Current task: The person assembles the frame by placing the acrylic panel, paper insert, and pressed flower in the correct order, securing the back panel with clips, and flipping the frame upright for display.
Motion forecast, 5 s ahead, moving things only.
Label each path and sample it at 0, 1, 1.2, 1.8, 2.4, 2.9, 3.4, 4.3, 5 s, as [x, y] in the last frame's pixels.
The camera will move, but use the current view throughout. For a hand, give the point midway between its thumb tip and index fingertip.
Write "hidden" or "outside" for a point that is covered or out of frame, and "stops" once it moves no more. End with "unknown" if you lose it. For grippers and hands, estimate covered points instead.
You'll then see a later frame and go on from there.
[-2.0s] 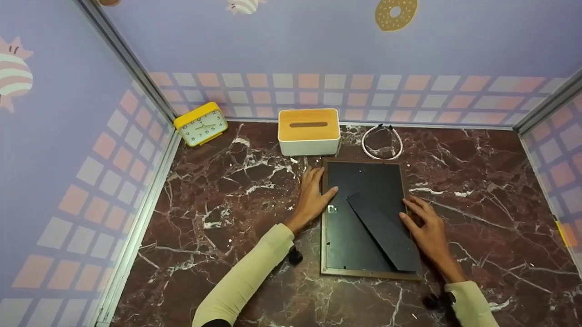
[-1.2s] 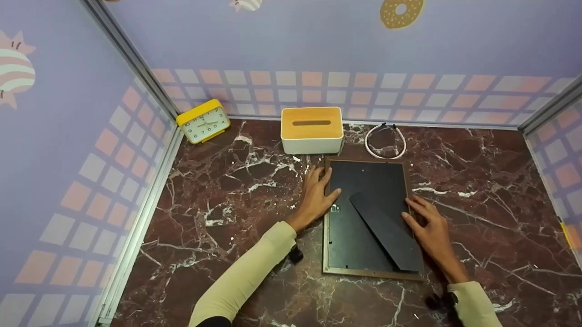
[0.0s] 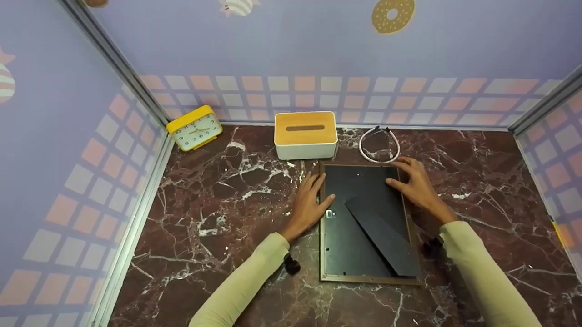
brown wooden picture frame: [366, 221] [366, 221] [366, 221] [366, 221] [366, 221] [366, 221] [365, 222] [370, 207] [365, 173]
right hand: [385, 168] [377, 169] [377, 168] [377, 168] [376, 193] [373, 218] [371, 224] [378, 214] [377, 191]

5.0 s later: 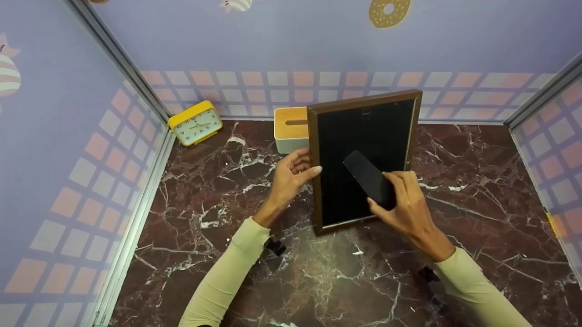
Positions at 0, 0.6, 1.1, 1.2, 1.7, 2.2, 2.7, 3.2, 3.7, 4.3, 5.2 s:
brown wooden picture frame: [363, 164] [357, 151] [361, 160] [360, 162] [363, 171] [364, 176] [365, 175] [363, 176] [363, 176] [363, 176] [370, 183]
left hand: [313, 156] [317, 170] [339, 197] [344, 199] [364, 209] [371, 217] [359, 204] [340, 167] [345, 141] [358, 131] [349, 139]
right hand: [375, 182] [373, 181] [377, 188] [379, 189] [389, 191] [399, 194] [404, 196] [416, 199] [425, 200] [419, 207] [431, 207]

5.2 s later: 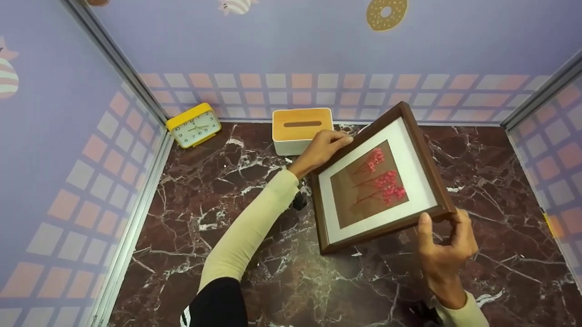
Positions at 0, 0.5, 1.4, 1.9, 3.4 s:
brown wooden picture frame: [368, 184] [376, 193] [373, 206] [365, 208] [349, 206]
left hand: [347, 141] [337, 149] [317, 175] [306, 189] [290, 198]
right hand: [429, 208] [457, 196] [455, 178] [440, 168] [407, 152]

